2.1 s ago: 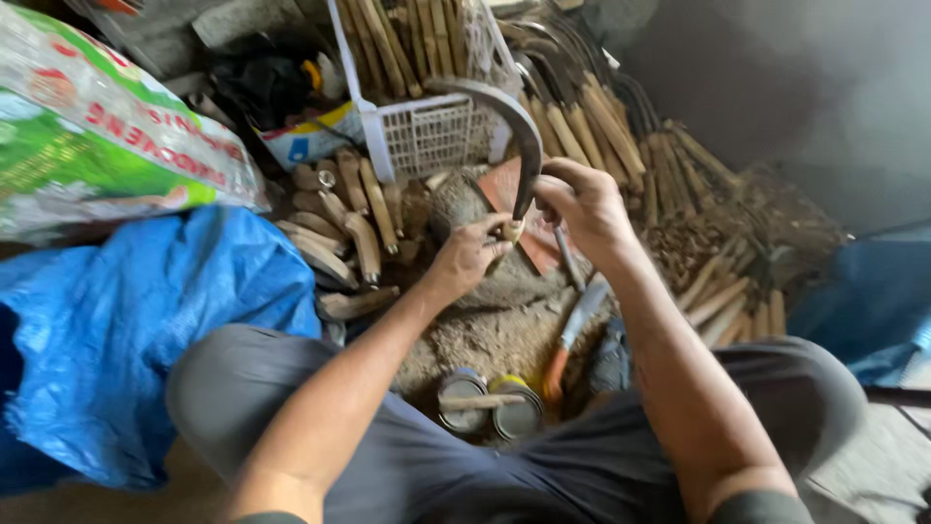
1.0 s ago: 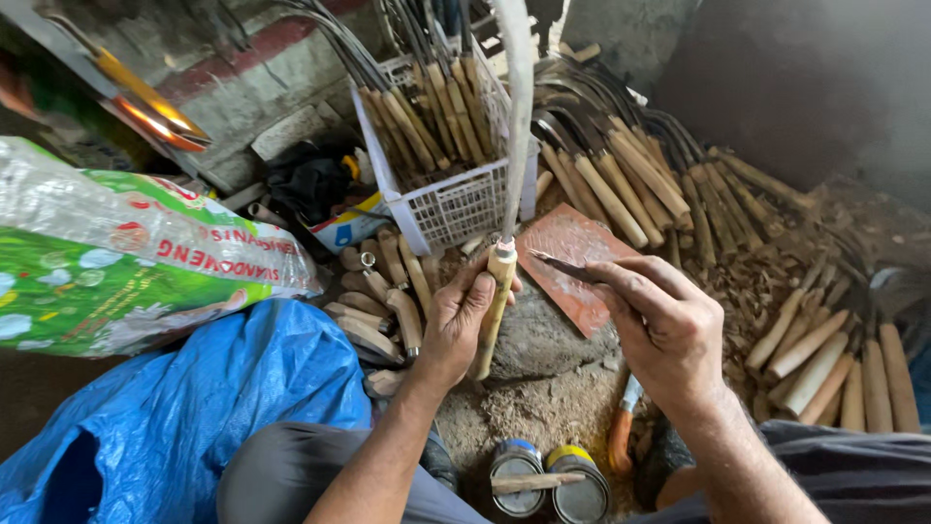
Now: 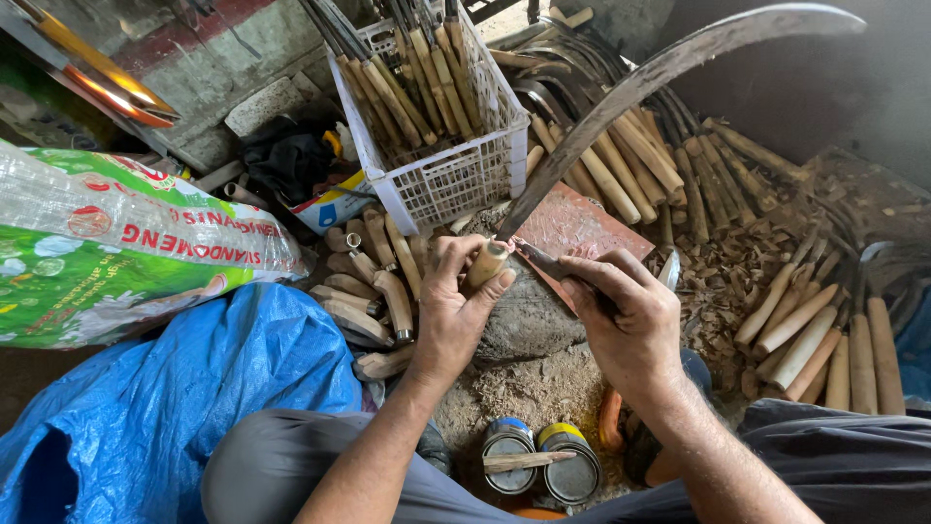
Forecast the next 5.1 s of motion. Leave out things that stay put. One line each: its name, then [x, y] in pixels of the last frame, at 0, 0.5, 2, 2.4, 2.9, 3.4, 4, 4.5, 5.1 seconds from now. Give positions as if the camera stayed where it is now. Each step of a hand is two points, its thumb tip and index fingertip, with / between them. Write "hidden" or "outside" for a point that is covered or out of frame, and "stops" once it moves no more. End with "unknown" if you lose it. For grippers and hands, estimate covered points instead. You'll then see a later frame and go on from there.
curved sickle with wooden handle: [535, 192] [538, 192] [497, 176] [512, 165] [495, 130] [516, 93] [537, 98] [489, 125] [556, 169]
small metal putty spatula: [544, 262] [545, 260] [595, 278] [588, 277] [599, 292] stops
left hand: [515, 276]/[493, 245] [502, 268]/[498, 234] [503, 252]/[480, 232] [502, 245]/[499, 229] [500, 223]/[490, 198] [515, 215]/[520, 192] [514, 208]/[517, 182] [516, 164]/[515, 180] [563, 182]/[558, 198]
right hand: [568, 284]/[566, 261] [570, 285]/[565, 261] [599, 291]/[606, 277] [582, 267]/[592, 253] [500, 305]/[501, 267] [515, 273]/[514, 240] outside/[564, 12] outside/[489, 11] [560, 46]/[582, 65]

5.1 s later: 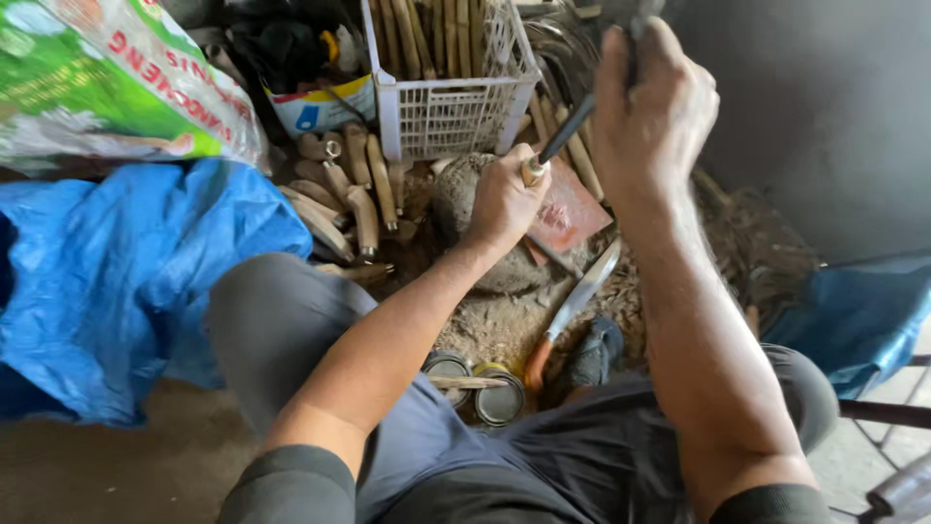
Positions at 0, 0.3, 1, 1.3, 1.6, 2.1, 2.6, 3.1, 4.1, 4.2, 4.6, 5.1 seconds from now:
curved sickle with wooden handle: [561, 134] [618, 93] [587, 203] [621, 184] [652, 175] [583, 203] [556, 134] [540, 28] [459, 136] [462, 146] [490, 204] [497, 200]
left hand: [552, 156]/[542, 170] [717, 120]/[723, 89] [553, 241]/[548, 222] [563, 231]/[553, 208] [602, 198]/[590, 161] [518, 251]/[485, 211] [533, 222]/[530, 190] [531, 172]/[522, 120] outside outside [511, 128]/[613, 91] [437, 89]/[494, 148]
right hand: outside/[637, 27] [722, 57]/[725, 71] [619, 163]/[627, 190] [696, 127]/[692, 135] [784, 39]/[771, 63] [581, 156]/[582, 156] [601, 147]/[587, 136] [475, 251]/[471, 226] [481, 239]/[499, 231] [481, 242]/[499, 233] [477, 250]/[497, 235] [560, 274]/[570, 257]

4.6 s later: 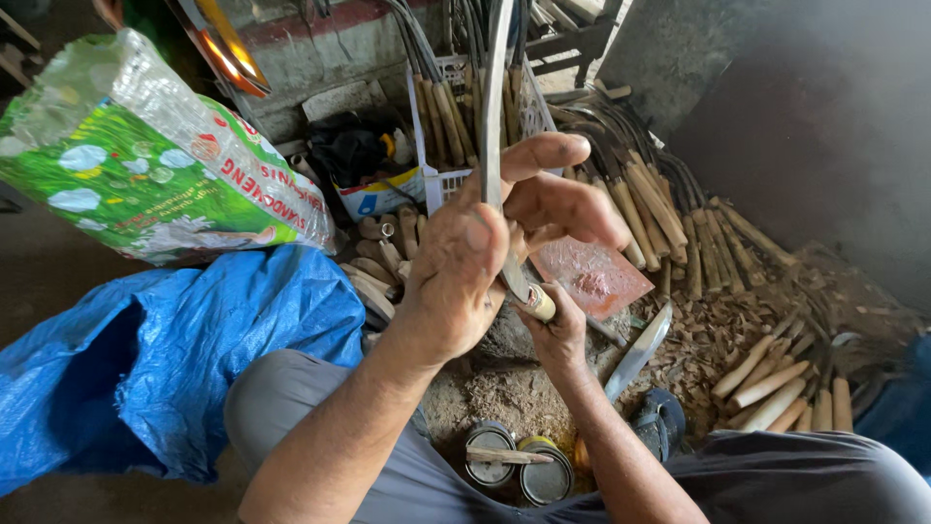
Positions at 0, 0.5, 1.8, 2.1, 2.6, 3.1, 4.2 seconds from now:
curved sickle with wooden handle: [506, 265] [505, 261] [525, 264] [528, 275] [591, 233] [602, 245] [520, 208]
small metal putty spatula: [607, 332] [597, 324] [633, 340] [577, 326] [582, 325] hidden [550, 309]
left hand: [467, 213]/[557, 180] [451, 181]/[503, 220] [508, 206]/[538, 242] [530, 225]/[558, 263] [565, 252]/[585, 288] [572, 254]/[589, 293] [518, 228]/[542, 254]
right hand: [511, 307]/[528, 293] [600, 331]/[610, 314] [630, 344]/[625, 331] [608, 344]/[600, 321] [599, 337]/[583, 320] [634, 298]/[627, 290] [573, 359]/[556, 322]

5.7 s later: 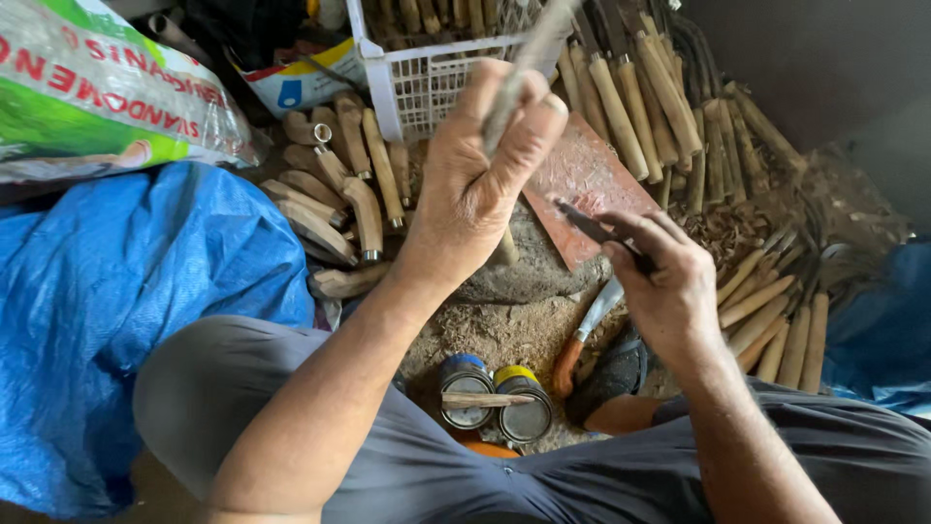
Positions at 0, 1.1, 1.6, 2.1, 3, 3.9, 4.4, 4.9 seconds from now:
curved sickle with wooden handle: [502, 116] [479, 215] [500, 211] [437, 188] [448, 218] [395, 172] [398, 173] [542, 231]
small metal putty spatula: [588, 226] [542, 229] [540, 236] [535, 255] [574, 207] [517, 239] [507, 251] [575, 230]
left hand: [547, 123]/[532, 140] [537, 159]/[529, 192] [528, 147]/[527, 177] [497, 146]/[497, 186] [532, 177]/[512, 195] [469, 140]/[453, 186] [469, 140]/[453, 188] [523, 138]/[507, 185]
right hand: [604, 244]/[600, 215] [555, 253]/[540, 230] [553, 282]/[531, 248] [561, 275]/[544, 252] [587, 218]/[576, 200] [538, 265]/[528, 242] [531, 270]/[522, 247] [590, 265]/[588, 240]

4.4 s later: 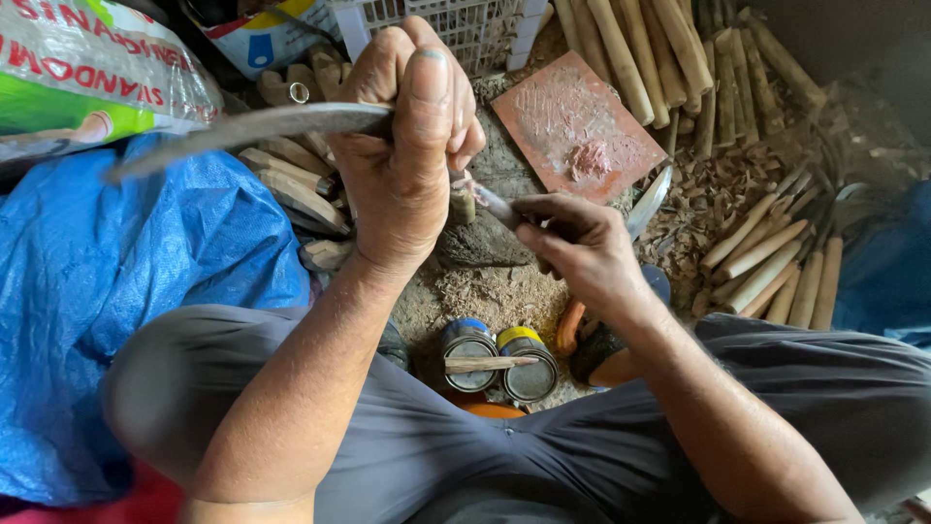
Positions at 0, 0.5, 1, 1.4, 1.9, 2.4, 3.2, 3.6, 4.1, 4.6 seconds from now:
curved sickle with wooden handle: [356, 118] [533, 179] hidden hidden hidden hidden [518, 55] [539, 68] [546, 75] [565, 64]
small metal putty spatula: [499, 207] [559, 178] [618, 206] [619, 220] [606, 211] [596, 204] [571, 193] [595, 207] stops
left hand: [436, 69]/[426, 134] [503, 64]/[490, 127] [644, 66]/[622, 126] [694, 126]/[707, 142] [734, 141]/[737, 156] [592, 57]/[599, 54] [525, 44]/[531, 42] [529, 100]/[535, 92] [532, 141]/[554, 123] [572, 194]/[564, 166]
right hand: [527, 226]/[516, 202] [591, 216]/[589, 189] [637, 230]/[638, 206] [624, 224]/[626, 194] [602, 210]/[596, 203] [600, 213]/[604, 189] [551, 209]/[562, 162] [528, 235]/[535, 198] [530, 251]/[536, 219] [516, 257]/[516, 255]

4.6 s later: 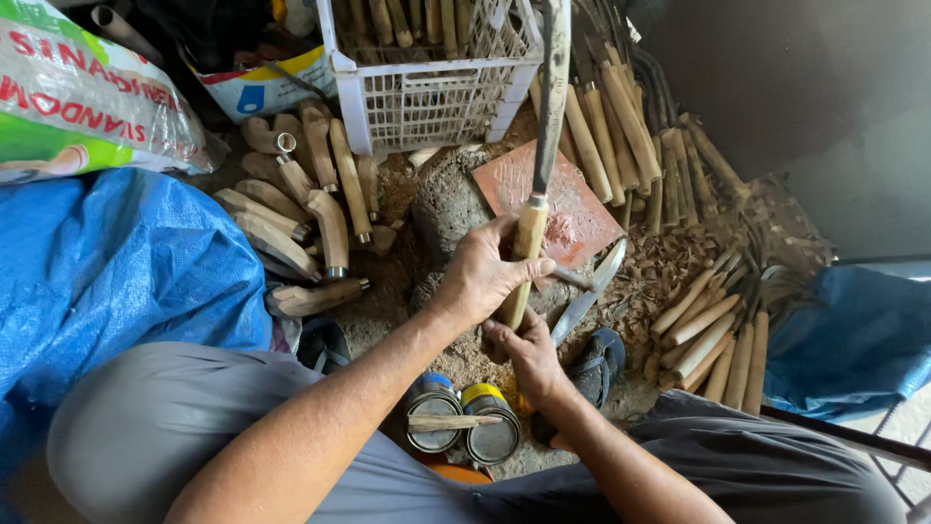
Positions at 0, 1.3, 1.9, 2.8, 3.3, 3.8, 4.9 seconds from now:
curved sickle with wooden handle: [545, 153] [635, 19] outside outside outside outside outside
left hand: [549, 267]/[542, 241] [500, 199]/[471, 152] [479, 238]/[433, 195] [476, 253]/[434, 204] stops
right hand: [491, 320]/[491, 317] [586, 76]/[589, 60] outside outside outside outside outside

